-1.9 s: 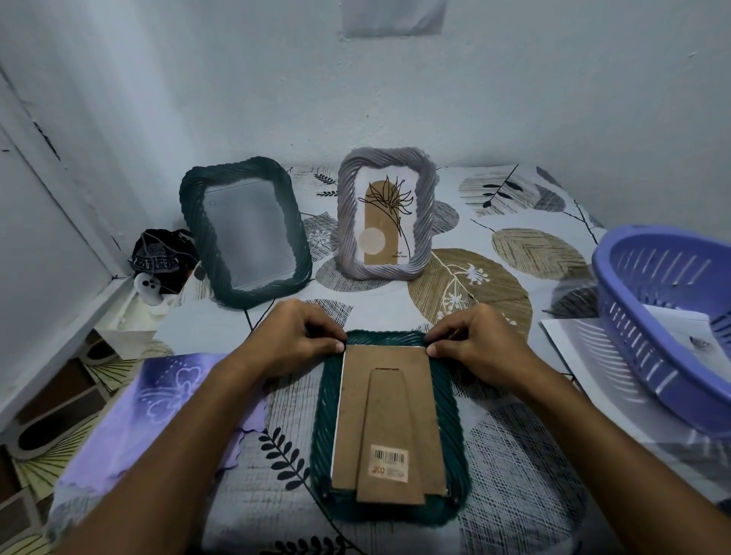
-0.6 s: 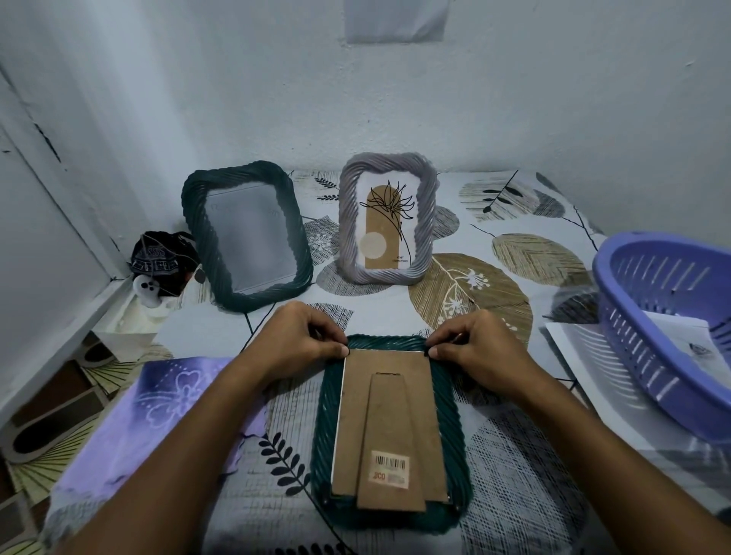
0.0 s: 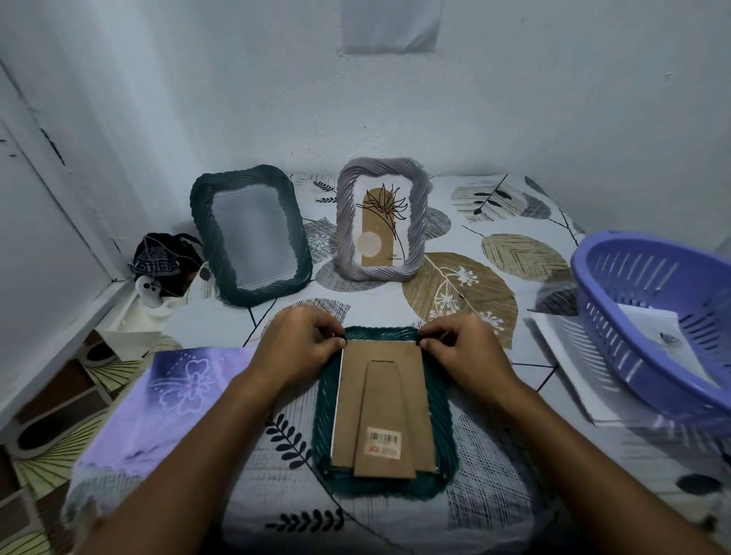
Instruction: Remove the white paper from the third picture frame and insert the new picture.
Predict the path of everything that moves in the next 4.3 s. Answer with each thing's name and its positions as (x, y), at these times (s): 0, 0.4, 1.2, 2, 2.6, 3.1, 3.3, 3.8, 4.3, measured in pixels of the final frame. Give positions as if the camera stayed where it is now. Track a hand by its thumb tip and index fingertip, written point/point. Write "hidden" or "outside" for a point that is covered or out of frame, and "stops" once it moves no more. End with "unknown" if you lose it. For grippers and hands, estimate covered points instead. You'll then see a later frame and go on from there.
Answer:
left hand: (343, 340)/(346, 334) (336, 409)/(332, 394) (353, 495)/(326, 446) (356, 496)/(332, 447) (356, 497)/(338, 450) (355, 498)/(339, 454) (355, 497)/(339, 453) (354, 497)/(335, 449) (357, 500)/(334, 449)
right hand: (423, 338)/(415, 330) (436, 407)/(432, 386) (418, 483)/(444, 453) (418, 482)/(440, 444) (418, 480)/(434, 442) (419, 481)/(431, 442) (419, 481)/(430, 445) (419, 485)/(434, 444) (422, 490)/(439, 441)

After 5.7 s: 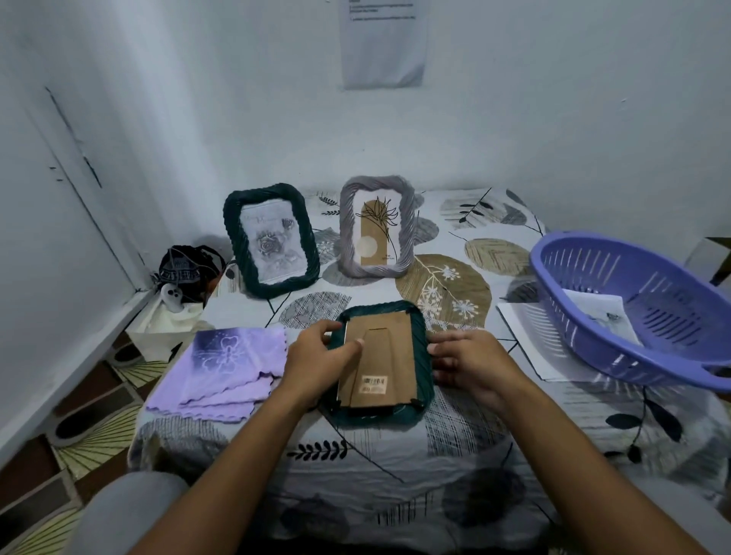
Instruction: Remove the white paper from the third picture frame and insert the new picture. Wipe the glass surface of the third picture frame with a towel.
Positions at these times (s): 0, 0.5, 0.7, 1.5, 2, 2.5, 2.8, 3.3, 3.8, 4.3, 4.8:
dark green picture frame with cat picture: (380, 362) (401, 294) (399, 288) (401, 343) (390, 346) stops
lavender cloth towel: (222, 372) (222, 372) (222, 372) (222, 372) (222, 372) (222, 372) (221, 373) (220, 375) (286, 314) (477, 269) (407, 318)
left hand: (366, 337)/(347, 327) (406, 254)/(400, 272) (386, 258)/(390, 266) (350, 305)/(355, 327) (348, 304)/(341, 328) (230, 321)/(220, 304) (193, 408)/(174, 340) (194, 420)/(174, 347) (238, 398)/(222, 320) (364, 390)/(346, 310) (367, 397)/(348, 321)
right hand: (427, 354)/(423, 341) (400, 291)/(411, 264) (383, 289)/(399, 260) (437, 300)/(430, 314) (421, 313)/(422, 316) (314, 316)/(311, 301) (245, 333)/(255, 311) (239, 355)/(261, 342) (308, 289)/(296, 290) (458, 247)/(475, 254) (367, 330)/(395, 327)

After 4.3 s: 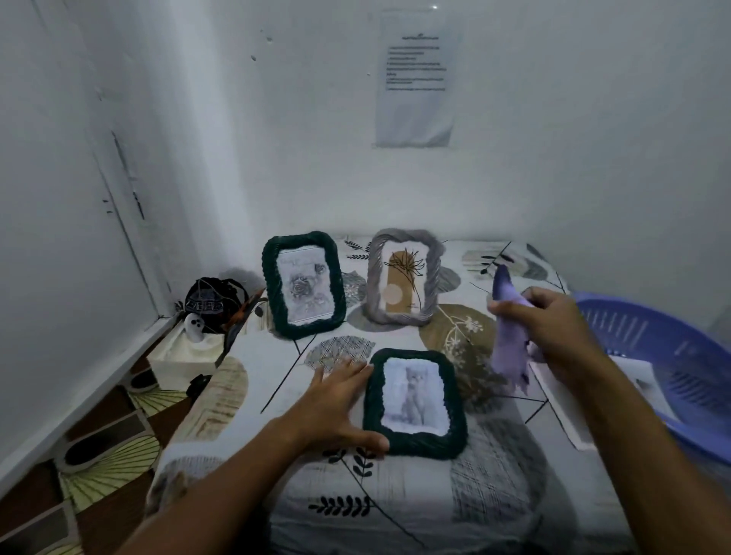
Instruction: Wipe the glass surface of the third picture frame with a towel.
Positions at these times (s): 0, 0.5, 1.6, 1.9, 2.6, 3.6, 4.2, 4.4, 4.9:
lavender cloth towel: (509, 332) (434, 371) (435, 371) (425, 372) (424, 370) (443, 366) (429, 388) (438, 399) (436, 384)
left hand: (391, 445)/(372, 357) (392, 451)/(373, 368) stops
right hand: (487, 305)/(505, 313) (393, 380)/(420, 379) (424, 378)/(416, 349) (400, 377)/(390, 350) (397, 367)/(391, 344) (424, 369)/(429, 366) (396, 392)/(386, 368) (411, 412)/(397, 387) (405, 393)/(397, 365)

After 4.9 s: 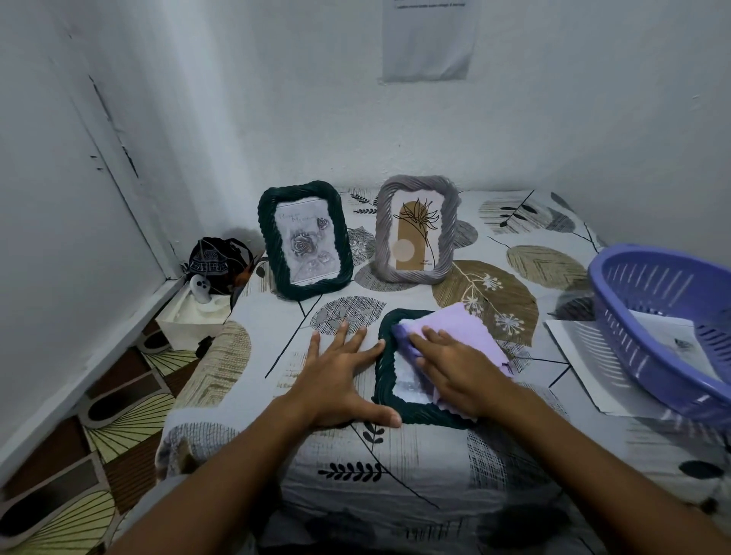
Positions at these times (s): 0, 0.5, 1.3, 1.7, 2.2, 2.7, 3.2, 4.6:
lavender cloth towel: (453, 349) (456, 344) (476, 368) (458, 350) (469, 347) (467, 353) (465, 355) (450, 354)
right hand: (419, 356)/(410, 326) (422, 350)/(417, 322) (460, 371)/(446, 343) (423, 365)/(414, 332) (437, 346)/(434, 316) (436, 342)/(438, 326) (434, 341)/(438, 319) (404, 347)/(439, 317)

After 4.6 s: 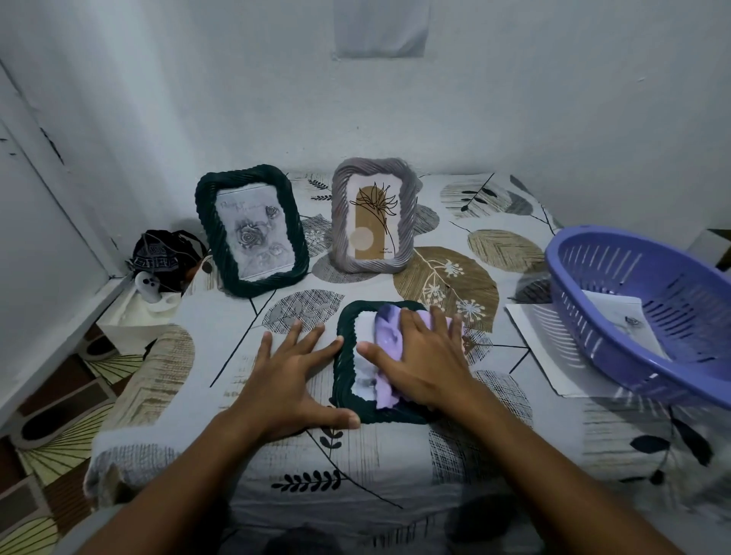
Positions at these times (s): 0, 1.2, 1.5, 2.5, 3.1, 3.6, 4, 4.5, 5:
lavender cloth towel: (411, 347) (407, 415) (420, 428) (417, 350) (434, 339) (439, 350) (432, 359) (432, 365) (409, 351)
right hand: (362, 344)/(400, 308) (375, 403)/(408, 351) (394, 436)/(401, 364) (384, 361)/(399, 323) (429, 349)/(399, 337) (394, 345)/(407, 314) (414, 384)/(389, 352) (401, 413)/(380, 368) (353, 396)/(352, 339)

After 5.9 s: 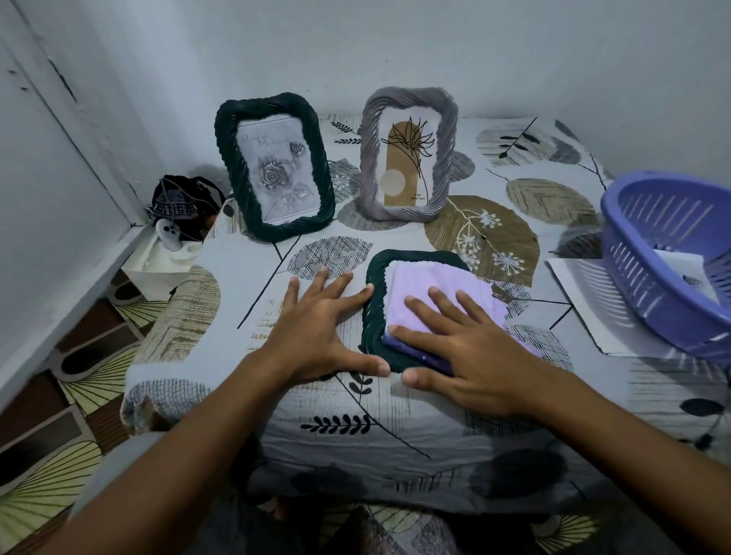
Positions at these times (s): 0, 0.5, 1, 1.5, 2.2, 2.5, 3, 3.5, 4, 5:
lavender cloth towel: (447, 315) (447, 316) (444, 314) (444, 315) (483, 319) (473, 321) (467, 314) (477, 308) (449, 313) (486, 320)
right hand: (404, 370)/(385, 317) (402, 370)/(380, 325) (407, 354)/(377, 334) (411, 354)/(383, 342) (465, 354)/(438, 343) (431, 360)/(406, 340) (416, 351)/(398, 323) (427, 327)/(410, 314) (399, 347)/(383, 333) (449, 346)/(426, 341)

